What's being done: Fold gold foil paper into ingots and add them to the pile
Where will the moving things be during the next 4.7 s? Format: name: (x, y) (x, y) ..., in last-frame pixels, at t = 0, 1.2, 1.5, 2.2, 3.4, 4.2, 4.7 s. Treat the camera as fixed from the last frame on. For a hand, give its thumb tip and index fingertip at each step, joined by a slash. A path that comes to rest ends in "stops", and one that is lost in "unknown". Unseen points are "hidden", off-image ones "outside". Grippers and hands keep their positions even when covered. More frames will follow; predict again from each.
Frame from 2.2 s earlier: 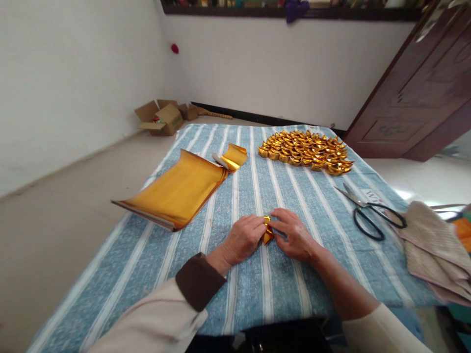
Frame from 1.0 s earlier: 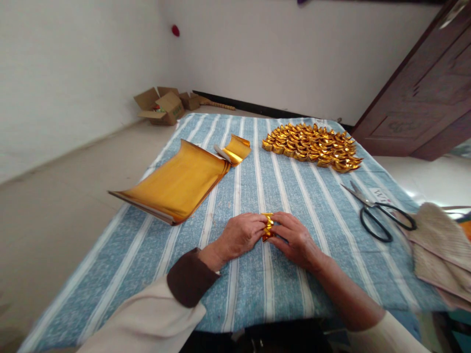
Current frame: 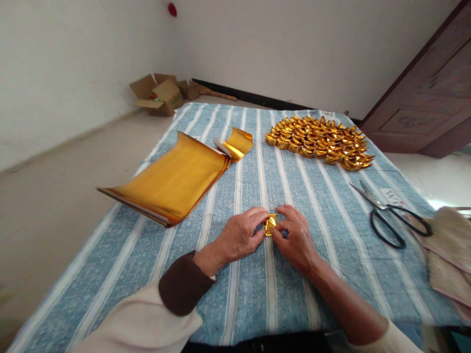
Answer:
left hand: (263, 230)/(273, 220) (267, 224)/(268, 216) (266, 224)/(268, 216) (263, 219)/(269, 216) (264, 219)/(268, 216) (264, 218)/(267, 216) (261, 217)/(268, 215)
right hand: (275, 227)/(273, 235) (274, 222)/(272, 231) (273, 220)/(271, 228) (268, 218)/(268, 223) (271, 243)/(262, 234) (266, 244)/(261, 231) (272, 229)/(273, 228)

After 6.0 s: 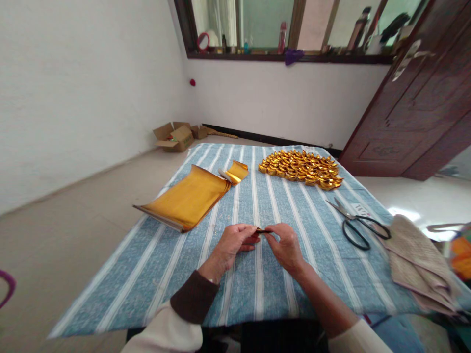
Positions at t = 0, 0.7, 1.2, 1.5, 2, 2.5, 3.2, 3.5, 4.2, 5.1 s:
small folded gold foil piece: (261, 231) (259, 224) stops
left hand: (259, 226)/(259, 231) (262, 231)/(259, 229) (266, 231)/(266, 232) (266, 232)/(267, 230) (260, 232)/(263, 226) (259, 232)/(260, 227) (259, 230)/(261, 224) (258, 231)/(262, 224) (260, 230)/(263, 226) (264, 235)/(266, 229)
right hand: (267, 233)/(263, 232) (264, 228)/(264, 227) (266, 229)/(264, 226) (265, 230)/(262, 227) (263, 237)/(258, 232) (262, 237)/(256, 228) (260, 236)/(255, 230) (260, 235)/(254, 232) (262, 234)/(256, 232) (264, 229)/(262, 226)

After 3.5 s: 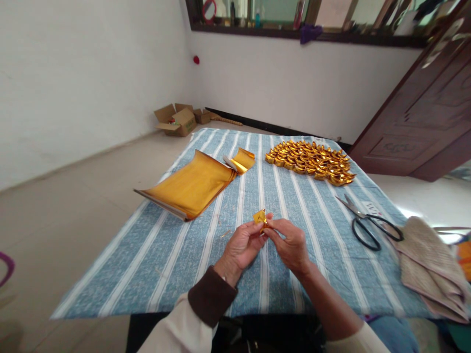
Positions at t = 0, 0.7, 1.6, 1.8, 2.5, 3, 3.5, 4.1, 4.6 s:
left hand: (265, 224)/(269, 217) (268, 223)/(271, 219) (273, 229)/(274, 222) (270, 228)/(272, 221) (270, 230)/(272, 223) (271, 230)/(271, 224) (270, 230)/(273, 222) (259, 219)/(266, 217) (260, 219)/(262, 220)
right hand: (267, 228)/(261, 225) (269, 227)/(263, 225) (272, 223)/(269, 219) (270, 229)/(265, 221) (270, 228)/(262, 226) (270, 227)/(263, 225) (271, 226)/(264, 226) (272, 233)/(266, 236) (276, 226)/(269, 229)

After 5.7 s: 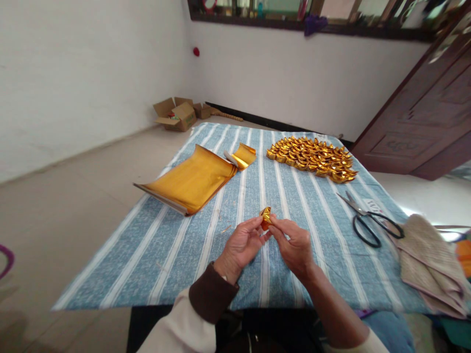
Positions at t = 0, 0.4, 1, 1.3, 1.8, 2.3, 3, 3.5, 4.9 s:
left hand: (264, 219)/(265, 216) (265, 219)/(267, 216) (265, 218)/(268, 216) (265, 218)/(268, 215) (266, 218)/(267, 216) (265, 219)/(267, 215) (265, 218)/(267, 215) (265, 219)/(267, 216) (272, 227)/(274, 216)
right hand: (271, 227)/(265, 220) (272, 226)/(264, 220) (275, 226)/(264, 229) (272, 225)/(263, 225) (271, 223)/(261, 225) (271, 222)/(261, 226) (271, 223)/(263, 228) (271, 223)/(264, 230) (281, 222)/(274, 213)

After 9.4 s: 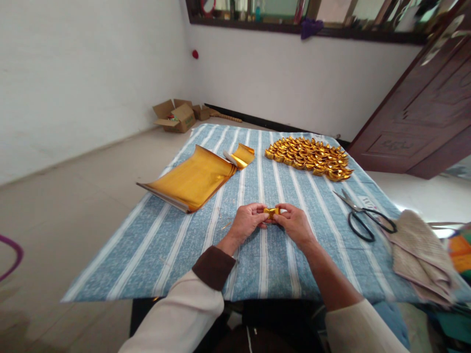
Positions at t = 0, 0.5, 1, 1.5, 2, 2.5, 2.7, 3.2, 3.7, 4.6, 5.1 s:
right hand: (271, 214)/(272, 209) (273, 216)/(273, 209) (273, 215)/(273, 208) (271, 217)/(272, 211) (272, 218)/(273, 213) (274, 218)/(273, 214) (274, 219)/(273, 214) (273, 219)/(273, 216) (273, 219)/(273, 216) (276, 221)/(276, 221) (277, 222)/(276, 219)

